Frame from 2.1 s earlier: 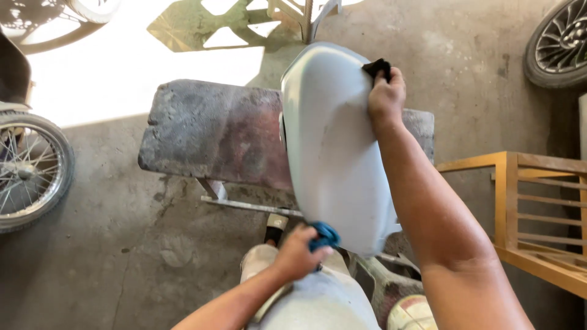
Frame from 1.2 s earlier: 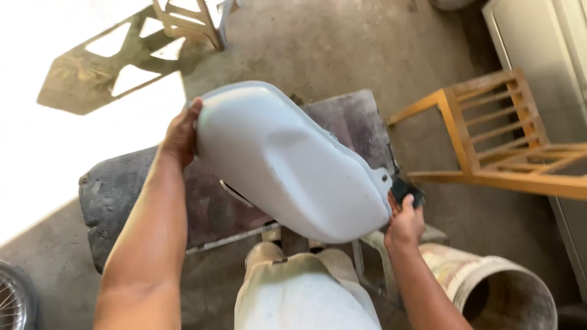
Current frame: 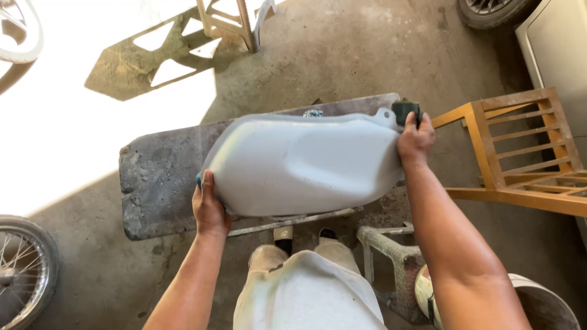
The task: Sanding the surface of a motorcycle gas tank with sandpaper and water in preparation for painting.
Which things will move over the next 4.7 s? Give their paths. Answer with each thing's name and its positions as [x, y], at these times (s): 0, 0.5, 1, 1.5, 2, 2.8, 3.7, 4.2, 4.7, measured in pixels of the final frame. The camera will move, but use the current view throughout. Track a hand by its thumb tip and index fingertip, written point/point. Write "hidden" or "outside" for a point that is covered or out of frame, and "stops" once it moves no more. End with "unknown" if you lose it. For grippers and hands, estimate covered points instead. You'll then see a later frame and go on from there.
grey motorcycle gas tank: [303, 165] [459, 194] stops
blue rag: [199, 181] [168, 155] [398, 229] [535, 321] outside [548, 327] outside outside [470, 300]
black sandpaper piece: [406, 113] [407, 146] [456, 231] outside outside [494, 292] [498, 309] outside [487, 304]
left hand: [205, 172]/[215, 164] [178, 155]/[185, 156] [407, 245]/[397, 241] outside/[537, 325] outside [500, 292]/[494, 292] [500, 312]/[497, 302] outside [491, 308]/[489, 301]
right hand: [412, 111]/[411, 113] [413, 150]/[410, 145] [460, 235]/[459, 227] outside/[541, 327] outside [546, 328]/outside outside outside [472, 308]/[470, 297]

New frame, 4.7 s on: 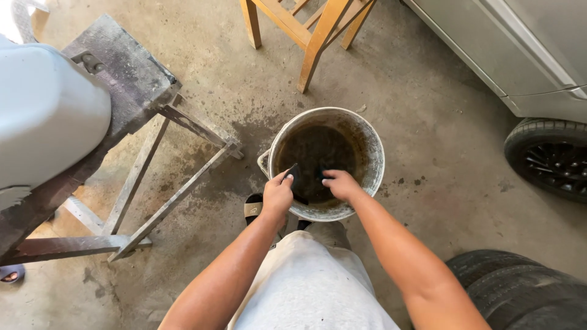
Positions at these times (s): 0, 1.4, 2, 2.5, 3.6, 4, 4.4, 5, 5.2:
blue rag: [323, 175] [319, 176] [337, 171] [335, 167] [338, 177] [350, 160] [346, 158] [334, 171] [299, 168]
black sandpaper piece: [291, 173] [292, 169] [330, 156] [313, 161] [297, 161] [337, 149] [341, 149] [315, 165] [277, 173]
left hand: [291, 175]/[296, 169] [294, 171]/[298, 163] [328, 161]/[335, 152] [313, 163]/[320, 158] [297, 166]/[300, 159] [336, 155]/[344, 151] [341, 155]/[349, 149] [316, 170]/[324, 162] [282, 178]/[289, 170]
right hand: [325, 181]/[325, 172] [324, 174]/[320, 171] [352, 153]/[348, 147] [344, 143]/[341, 146] [344, 176]/[347, 172] [366, 145]/[359, 138] [357, 133]/[348, 146] [329, 159]/[328, 152] [303, 177]/[298, 153]

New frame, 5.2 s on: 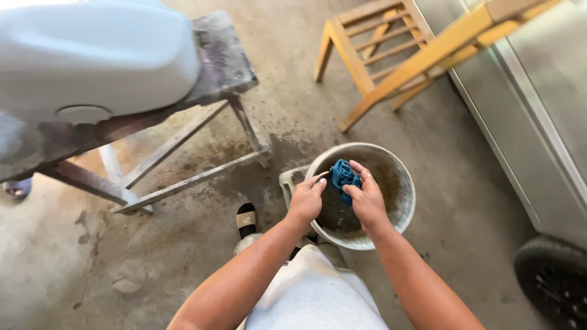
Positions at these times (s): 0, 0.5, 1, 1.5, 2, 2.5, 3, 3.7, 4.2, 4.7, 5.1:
blue rag: [344, 178] [248, 148] [192, 59] [102, 22] [36, 5] [176, 6] [180, 16] [187, 22] [183, 18] [182, 22] [182, 24]
black sandpaper piece: [321, 175] [221, 148] [119, 101] [25, 63] outside hidden hidden hidden hidden [155, 21] [157, 22]
left hand: [325, 181]/[332, 177] [221, 153]/[229, 149] [112, 99]/[119, 91] [15, 61]/[21, 55] outside [84, 15]/outside [141, 24]/[143, 9] [115, 12]/outside [155, 14]/[153, 6] [152, 39]/[158, 23] [157, 40]/[160, 23]
right hand: [345, 187]/[348, 165] [257, 150]/[257, 139] [195, 60]/[194, 42] [118, 58]/[99, 37] [68, 31]/[49, 13] [177, 20]/[179, 8] [185, 25]/[184, 17] [191, 30]/[188, 24] [188, 26]/[184, 19] [188, 30]/[185, 24] [187, 31]/[184, 27]

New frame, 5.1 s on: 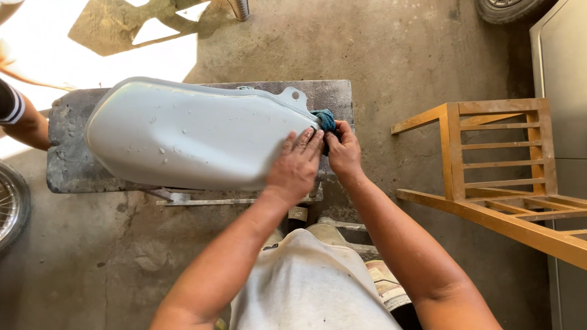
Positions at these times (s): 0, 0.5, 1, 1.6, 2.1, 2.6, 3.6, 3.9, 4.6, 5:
black sandpaper piece: [310, 134] [286, 120] [251, 100] [299, 122] [260, 102] [307, 134] [289, 121] [263, 101] [243, 99] [277, 112]
left hand: [303, 153]/[312, 134] [274, 137]/[282, 116] [260, 122]/[265, 98] [283, 134]/[291, 115] [263, 131]/[269, 105] [292, 144]/[300, 126] [276, 137]/[278, 114] [281, 134]/[283, 112] [254, 125]/[260, 105] [276, 141]/[283, 120]

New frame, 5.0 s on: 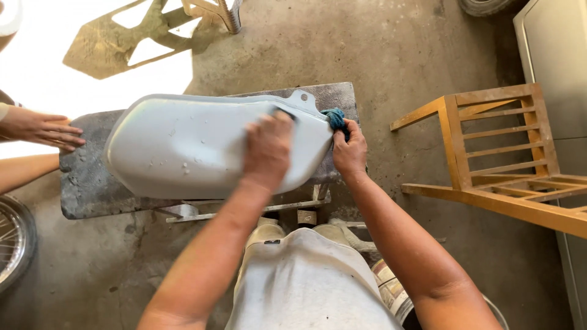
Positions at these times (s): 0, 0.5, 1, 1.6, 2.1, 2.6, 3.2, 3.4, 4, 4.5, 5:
black sandpaper piece: [283, 116] [306, 143] [311, 124] [296, 159] [295, 157] [299, 156] [318, 120] [305, 145] [288, 158] [291, 161] [292, 163]
left hand: [285, 145]/[290, 124] [290, 156]/[302, 140] [301, 146]/[308, 132] [293, 175]/[302, 154] [289, 174]/[300, 155] [291, 176]/[302, 156] [309, 150]/[319, 131] [294, 167]/[306, 146] [296, 203]/[295, 158] [297, 206]/[296, 161] [298, 207]/[300, 162]
right hand: [338, 130]/[338, 121] [328, 120]/[342, 109] [331, 118]/[336, 111] stops

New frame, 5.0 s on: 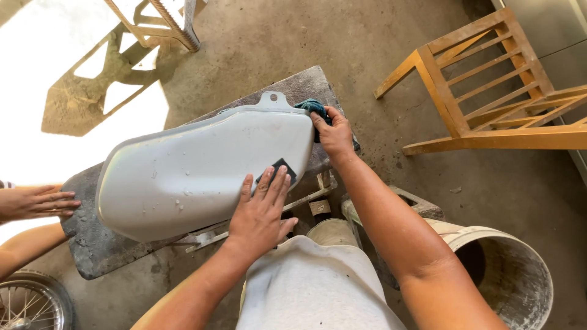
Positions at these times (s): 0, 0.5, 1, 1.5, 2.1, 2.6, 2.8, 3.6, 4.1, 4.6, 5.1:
blue rag: [314, 111] [315, 112] [319, 112] [318, 113] [318, 107] [315, 116] [317, 113] [267, 188] [366, 274] [460, 320] [456, 284]
black sandpaper piece: [282, 172] [286, 173] [285, 182] [275, 169] [258, 165] [253, 170] [282, 119] [225, 184] [361, 243] [482, 303] [487, 297]
left hand: [300, 213]/[290, 169] [298, 220]/[294, 174] [292, 228]/[300, 189] [299, 215]/[291, 164] [287, 214]/[276, 161] [285, 222]/[272, 164] [306, 182]/[299, 127] [221, 204]/[231, 184] [362, 243]/[366, 238] [454, 322]/[445, 319] [446, 307]/[440, 273]
right hand: [313, 113]/[313, 111] [314, 116]/[313, 114] [316, 112]/[314, 112] [314, 112]/[316, 114] [308, 124]/[320, 110] [305, 132]/[316, 119] [308, 131]/[318, 122] [282, 207]/[285, 199] [370, 260]/[370, 238] [490, 319]/[481, 323] [491, 309]/[484, 313]

